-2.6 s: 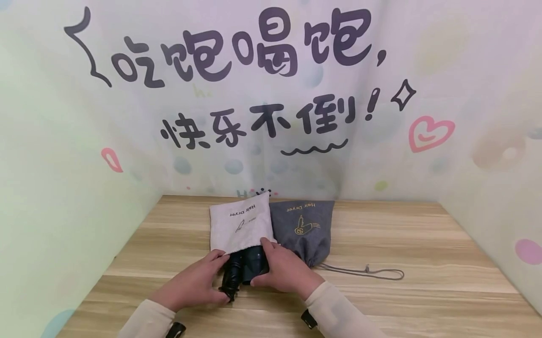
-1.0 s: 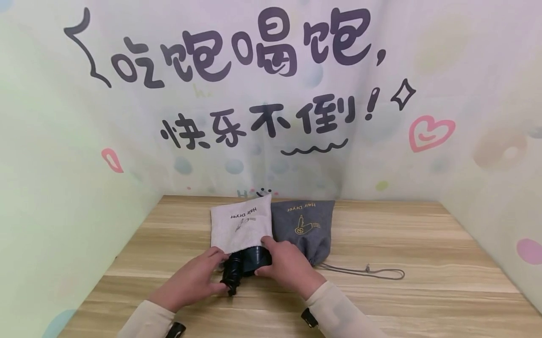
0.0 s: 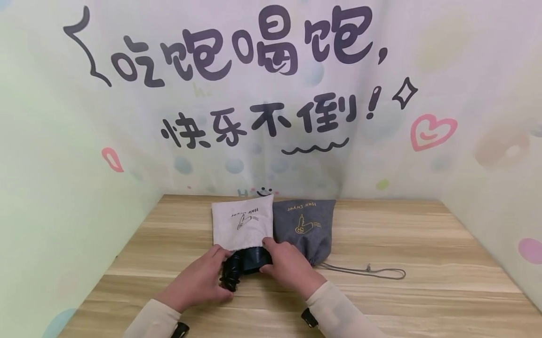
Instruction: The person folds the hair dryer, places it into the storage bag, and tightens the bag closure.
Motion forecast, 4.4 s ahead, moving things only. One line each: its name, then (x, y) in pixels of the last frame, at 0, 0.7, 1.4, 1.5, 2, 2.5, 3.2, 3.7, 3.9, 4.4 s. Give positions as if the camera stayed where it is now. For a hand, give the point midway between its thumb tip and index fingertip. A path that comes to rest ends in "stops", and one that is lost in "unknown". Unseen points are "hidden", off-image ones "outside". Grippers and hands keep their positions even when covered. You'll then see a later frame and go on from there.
black folding hair dryer with cord: (247, 258) (246, 259) (244, 261) (244, 261) (242, 258) (242, 259) (242, 263) (230, 268) hidden hidden
light gray drawstring bag: (243, 223) (242, 225) (242, 227) (242, 226) (246, 229) (246, 230) (246, 232) (245, 233) (247, 234) (246, 237)
left hand: (232, 275) (230, 275) (227, 272) (227, 271) (225, 265) (224, 265) (224, 271) (226, 268) (220, 266) (215, 273)
right hand: (260, 257) (264, 256) (262, 256) (262, 256) (266, 253) (267, 254) (271, 259) (269, 260) (268, 260) (273, 258)

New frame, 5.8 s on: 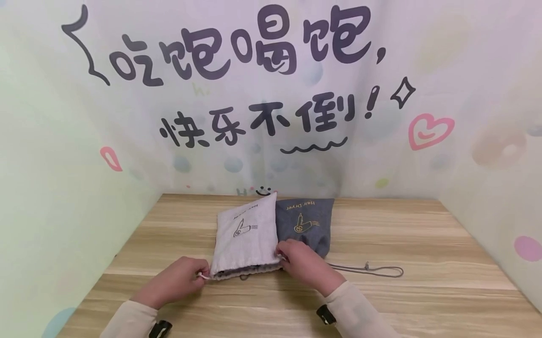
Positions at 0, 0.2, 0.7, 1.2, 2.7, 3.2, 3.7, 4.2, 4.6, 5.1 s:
left hand: (202, 280) (201, 280) (201, 280) (196, 280) (181, 280) (176, 280) (171, 279) (169, 275) (169, 266) (165, 264)
right hand: (278, 259) (282, 261) (289, 261) (293, 261) (316, 265) (315, 264) (321, 264) (325, 261) (330, 257) (341, 258)

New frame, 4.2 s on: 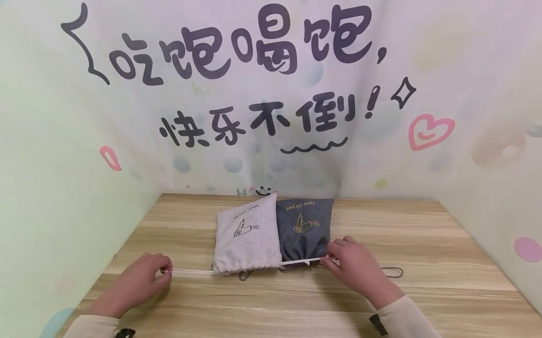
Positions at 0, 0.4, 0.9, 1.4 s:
left hand: (168, 275) (169, 266) (165, 264) (159, 264)
right hand: (325, 261) (330, 257) (341, 259) (348, 260)

